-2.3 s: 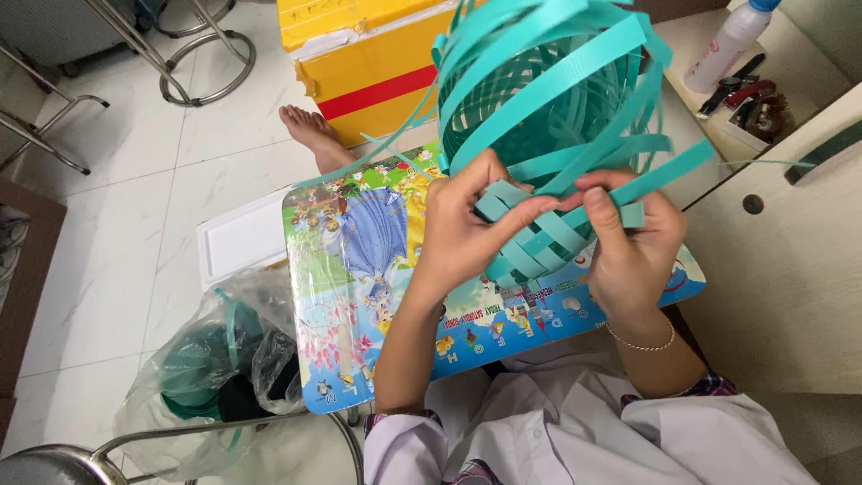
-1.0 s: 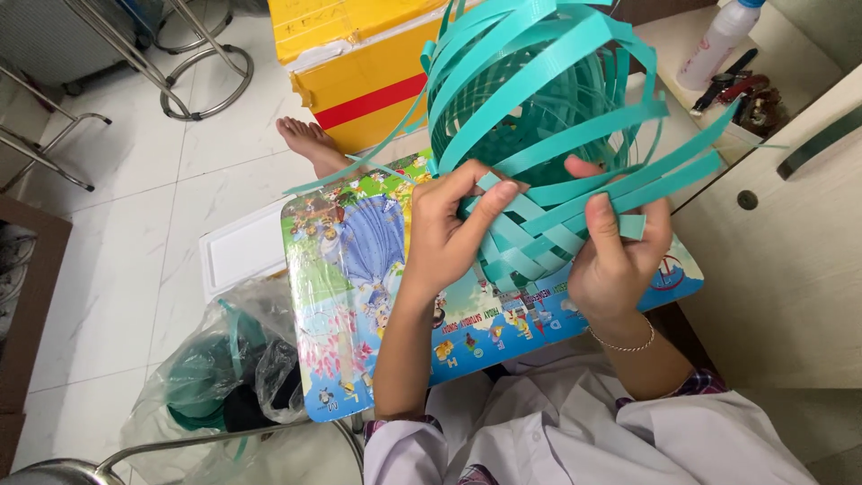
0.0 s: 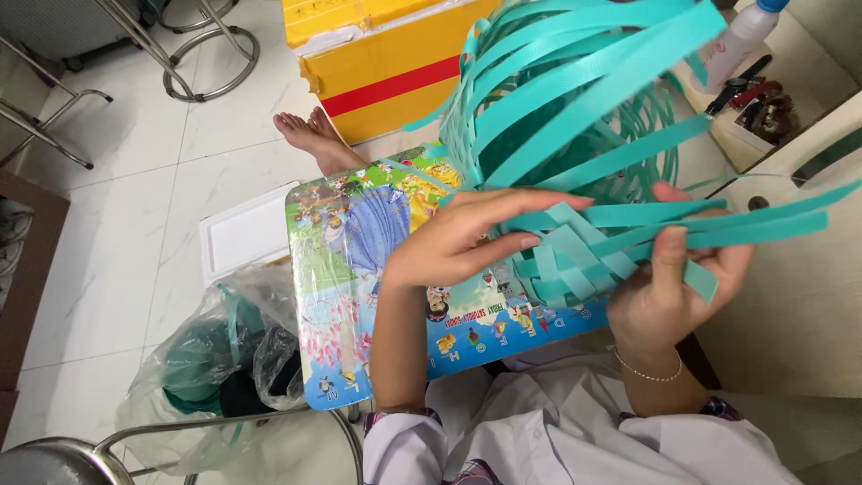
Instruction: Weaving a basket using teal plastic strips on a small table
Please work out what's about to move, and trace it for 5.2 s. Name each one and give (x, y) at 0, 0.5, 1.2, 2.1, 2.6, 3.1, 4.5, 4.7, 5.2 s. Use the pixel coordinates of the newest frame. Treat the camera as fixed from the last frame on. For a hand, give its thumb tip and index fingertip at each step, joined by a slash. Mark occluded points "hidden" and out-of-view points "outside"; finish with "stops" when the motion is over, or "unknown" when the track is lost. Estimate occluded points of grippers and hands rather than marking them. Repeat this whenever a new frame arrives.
teal woven plastic-strip basket: (559, 155) (565, 158) (583, 153) (585, 156) (589, 153) (595, 153) (595, 155) (592, 156) (606, 156)
left hand: (542, 242)/(576, 204) (558, 229)/(595, 191) (602, 238)/(613, 199) (593, 235)/(605, 172) (592, 234)/(601, 172) (593, 234)/(619, 190) (642, 241)/(647, 205) (642, 267)/(615, 264) (606, 256)/(591, 252)
right hand: (674, 229)/(691, 209) (682, 238)/(697, 225) (684, 235)/(699, 232) (652, 235)/(707, 195) (652, 232)/(684, 223) (660, 226)/(690, 215) (679, 221)/(684, 214) (701, 217)/(700, 212) (706, 217)/(695, 233)

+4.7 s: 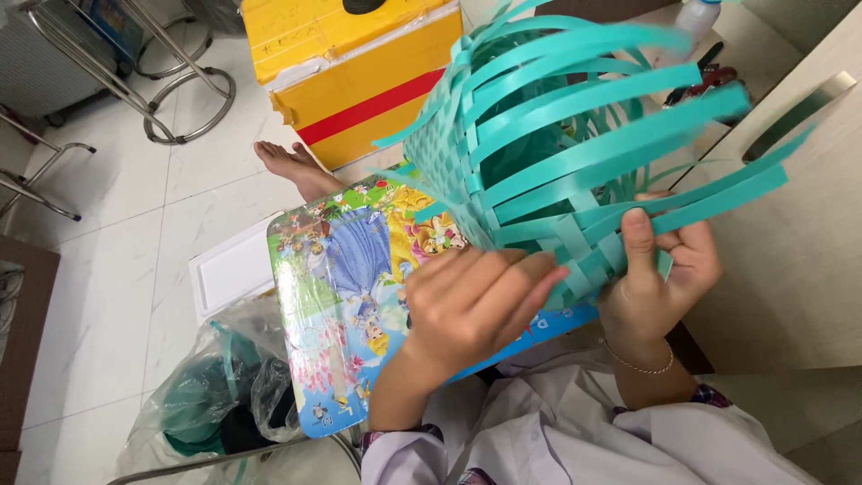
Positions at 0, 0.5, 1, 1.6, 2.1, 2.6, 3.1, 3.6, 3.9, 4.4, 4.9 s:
left hand: (569, 268)/(546, 267) (540, 260)/(528, 258) (523, 245)/(523, 240) (478, 224)/(474, 222) (483, 242)/(481, 235) (483, 249)/(490, 241) (484, 238)/(486, 216) (500, 227)/(504, 216) (501, 223)/(505, 210) (498, 235)/(504, 214) (507, 244)/(489, 225)
right hand: (636, 212)/(637, 206) (640, 211)/(635, 226) (637, 216)/(637, 214) (585, 220)/(593, 220) (579, 226)/(587, 220) (579, 224)/(591, 239) (581, 225)/(597, 197) (590, 219)/(613, 175) (586, 215)/(601, 189) (591, 213)/(616, 177) (588, 220)/(617, 182)

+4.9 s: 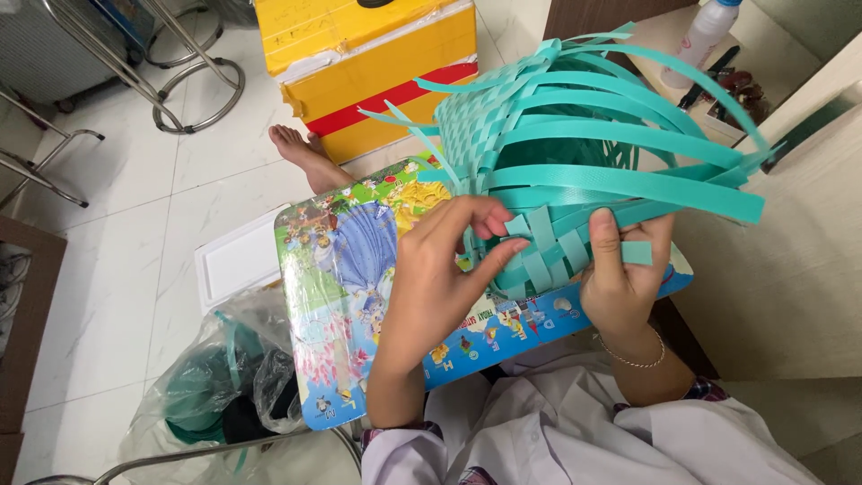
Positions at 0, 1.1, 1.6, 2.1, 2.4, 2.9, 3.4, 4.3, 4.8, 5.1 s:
teal woven plastic-strip basket: (559, 164) (556, 162) (469, 130) (424, 193) (430, 192) (447, 184) (452, 191) (448, 187) stops
left hand: (526, 242)/(508, 222) (542, 235)/(520, 207) (420, 174)/(405, 179) (393, 295)/(377, 279) (426, 294)/(399, 261) (453, 283)/(454, 259) (453, 287)/(443, 255) (456, 287)/(437, 243) (455, 267)/(456, 252) (498, 270)/(474, 259)
right hand: (604, 221)/(635, 184) (592, 225)/(609, 203) (445, 154)/(459, 123) (379, 268)/(375, 256) (417, 283)/(425, 277) (417, 257)/(429, 261) (437, 230)/(416, 178) (497, 262)/(501, 256) (495, 261)/(499, 259) (494, 279)/(496, 271)

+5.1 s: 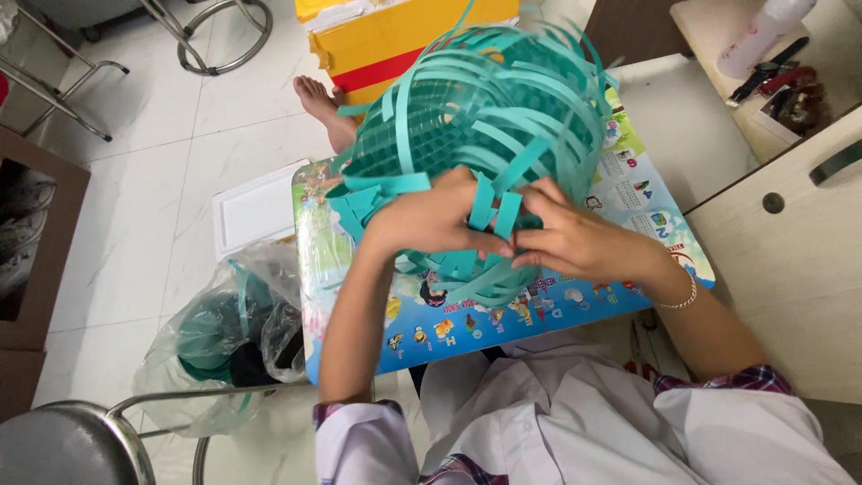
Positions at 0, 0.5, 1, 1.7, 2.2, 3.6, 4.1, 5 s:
teal woven plastic-strip basket: (474, 159) (500, 122) (473, 119) (476, 118) (481, 125) (489, 129) (500, 132) (544, 125)
left hand: (520, 255)/(495, 241) (550, 157)/(531, 174) (555, 155)/(551, 161) (562, 154)/(558, 158) (568, 179)/(562, 176) (537, 168)/(529, 130) (464, 319)/(479, 276) (361, 198)/(376, 164)
right hand: (512, 263)/(515, 255) (573, 203)/(605, 163) (521, 227)/(574, 166) (542, 227)/(587, 177) (545, 235)/(595, 188) (531, 243)/(570, 189) (545, 234)/(596, 174) (627, 186)/(673, 147)

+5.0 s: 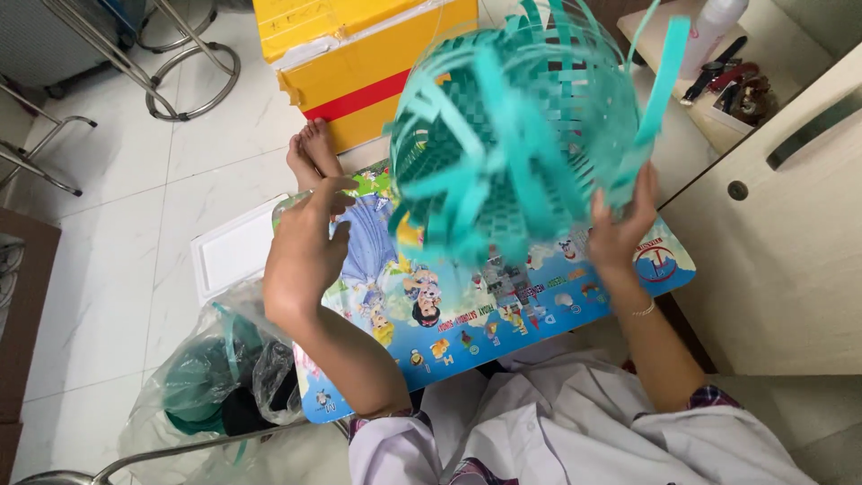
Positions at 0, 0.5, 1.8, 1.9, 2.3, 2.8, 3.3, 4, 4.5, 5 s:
teal woven plastic-strip basket: (515, 141) (533, 113) (456, 194) (440, 196) (436, 201) (429, 197) (436, 194) (409, 190) (404, 188) (440, 189)
left hand: (345, 228)/(357, 193) (470, 226)/(443, 203) (460, 388)/(444, 327) (468, 383)/(458, 333) (434, 273)/(428, 171) (362, 242)/(351, 193) (492, 274)/(473, 153) (338, 179)/(346, 165) (320, 178)/(336, 164) (311, 173)/(322, 162)
right hand: (600, 191)/(637, 151) (616, 158)/(650, 117) (488, 336)/(499, 282) (482, 331)/(484, 295) (501, 253)/(511, 217) (453, 203)/(473, 196) (562, 122)/(567, 115) (511, 202)/(528, 125) (514, 186)/(528, 137) (616, 188)/(618, 180)

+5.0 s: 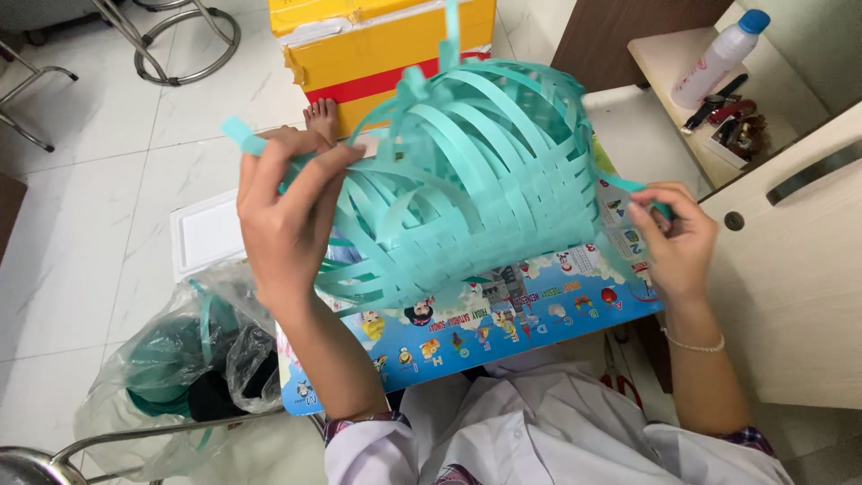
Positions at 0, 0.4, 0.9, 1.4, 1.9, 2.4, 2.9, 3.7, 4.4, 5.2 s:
teal woven plastic-strip basket: (461, 189) (468, 191) (446, 188) (449, 173) (461, 179) (457, 178) (453, 178) (460, 204) (476, 217) (484, 185)
left hand: (339, 156)/(352, 147) (300, 140)/(319, 122) (306, 127)/(316, 123) (301, 123)/(302, 126) (315, 124)/(315, 127) (309, 137)/(297, 138) (284, 141)/(274, 142) (323, 135)/(325, 129) (451, 181)/(451, 157) (349, 213)/(349, 159)
right hand: (628, 206)/(632, 199) (655, 218)/(651, 207) (604, 217)/(613, 186) (559, 281)/(609, 168) (540, 272)/(551, 218) (639, 250)/(629, 186) (621, 223)/(630, 196) (545, 283)/(626, 219) (555, 269)/(570, 231) (555, 269)/(641, 215)

